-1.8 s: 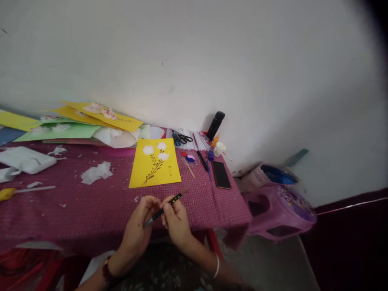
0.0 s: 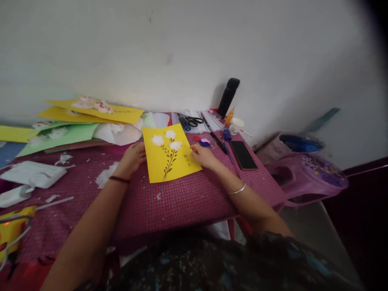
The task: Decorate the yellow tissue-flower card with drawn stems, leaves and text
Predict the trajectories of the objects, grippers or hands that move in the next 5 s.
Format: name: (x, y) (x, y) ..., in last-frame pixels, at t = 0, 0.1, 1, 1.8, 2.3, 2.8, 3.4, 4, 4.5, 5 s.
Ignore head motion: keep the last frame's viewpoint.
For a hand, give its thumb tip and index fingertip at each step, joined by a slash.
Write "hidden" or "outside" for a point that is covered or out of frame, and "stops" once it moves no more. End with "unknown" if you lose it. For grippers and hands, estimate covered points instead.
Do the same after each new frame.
yellow tissue-flower card: (170, 153) (170, 153) (162, 134) (159, 136) (164, 150) (170, 158) (177, 164) (182, 160) stops
left hand: (149, 144)/(150, 144) (154, 148)/(154, 147) (149, 142)/(151, 141) (138, 146)/(143, 144) (146, 151)/(149, 150) (154, 158)/(157, 150) (169, 166)/(172, 157) (170, 165)/(173, 156) (169, 164)/(173, 156) (169, 162)/(170, 155)
right hand: (192, 154)/(189, 149) (192, 153)/(190, 149) (193, 150)/(190, 151) (188, 141)/(181, 144) (187, 145)/(185, 149) unknown

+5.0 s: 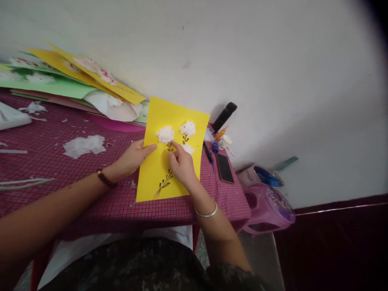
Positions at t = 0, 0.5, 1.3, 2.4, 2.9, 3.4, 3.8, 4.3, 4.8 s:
left hand: (161, 146)/(162, 142) (161, 148)/(163, 146) stops
right hand: (170, 152)/(170, 142) (171, 151)/(174, 135) (174, 148)/(175, 133) (166, 156)/(161, 139) (171, 151)/(168, 140) (170, 152)/(165, 145) (170, 152)/(166, 142) stops

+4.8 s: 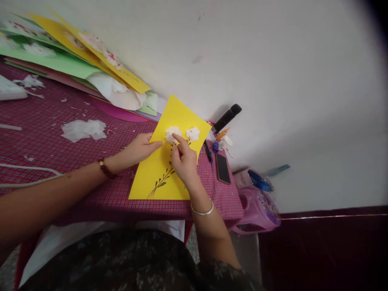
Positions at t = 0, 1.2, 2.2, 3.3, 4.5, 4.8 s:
yellow tissue-flower card: (170, 150) (169, 150) (169, 151) (157, 141) (162, 136) (161, 134)
left hand: (166, 145)/(168, 143) (164, 142)/(166, 140) (163, 143)/(166, 141) (145, 127)/(149, 127) (149, 129)/(148, 125) (149, 129)/(149, 124)
right hand: (173, 147)/(170, 135) (174, 146)/(173, 135) (174, 146)/(174, 133) (184, 139)/(178, 141) (180, 141)/(180, 131) (185, 140)/(184, 131)

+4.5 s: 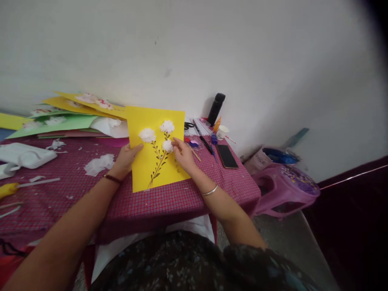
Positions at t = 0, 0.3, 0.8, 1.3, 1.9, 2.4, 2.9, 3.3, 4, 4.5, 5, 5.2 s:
yellow tissue-flower card: (158, 148) (157, 147) (157, 146) (157, 147) (157, 147) (156, 147) (157, 147) (157, 147) (158, 147) (154, 145) (159, 139) (163, 132)
right hand: (175, 147)/(172, 139) (179, 145)/(176, 137) (178, 145)/(176, 138) (177, 147)/(174, 139) (178, 147)/(174, 147) (178, 147)/(173, 147) (176, 149)/(171, 148) (175, 150)/(170, 151) (176, 148)/(171, 148) (180, 143)/(173, 145) (178, 144)/(176, 144) (183, 141)/(180, 141)

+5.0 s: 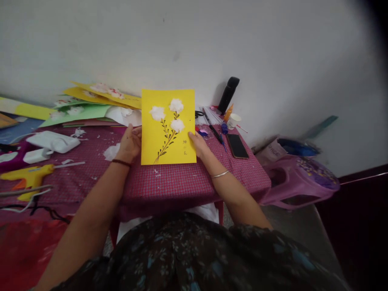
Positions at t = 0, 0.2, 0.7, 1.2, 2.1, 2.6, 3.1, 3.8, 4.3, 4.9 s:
yellow tissue-flower card: (169, 127) (172, 120) (169, 117) (166, 118) (169, 119) (169, 117) (174, 121) (173, 121) (163, 116) (163, 115)
right hand: (187, 132)/(185, 132) (192, 130)/(189, 129) (194, 132)/(191, 132) (190, 131)/(187, 134) (188, 131)/(183, 130) (182, 132)/(178, 128) (183, 135)/(178, 128) (186, 134)/(181, 131) (194, 127)/(189, 128) (189, 131)/(185, 134)

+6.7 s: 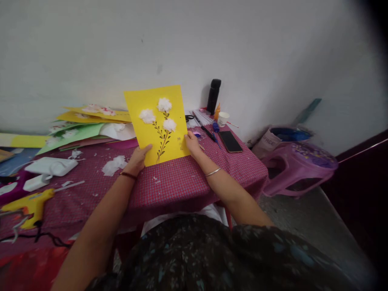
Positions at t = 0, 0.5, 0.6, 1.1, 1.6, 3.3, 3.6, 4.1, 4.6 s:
yellow tissue-flower card: (159, 125) (160, 128) (161, 128) (162, 128) (163, 129) (144, 125) (145, 125) (144, 125) (164, 134)
thin wooden stick: (202, 146) (202, 146) (202, 146) (202, 146) (202, 146) (198, 144) (199, 145) (199, 146) (184, 128)
left hand: (154, 146)/(154, 142) (153, 146)/(155, 142) (153, 146)/(155, 142) (155, 145)/(156, 143) (155, 147)/(156, 144) (144, 143)/(145, 138) (143, 139)/(145, 138) (144, 139)/(146, 138) (154, 146)/(156, 146)
right hand: (185, 135)/(183, 136) (180, 138)/(177, 135) (180, 138)/(177, 136) (180, 139)/(175, 133) (180, 139)/(173, 135) (196, 143)/(200, 146) (201, 148)/(201, 148) (202, 146)/(199, 144) (201, 116)/(195, 122)

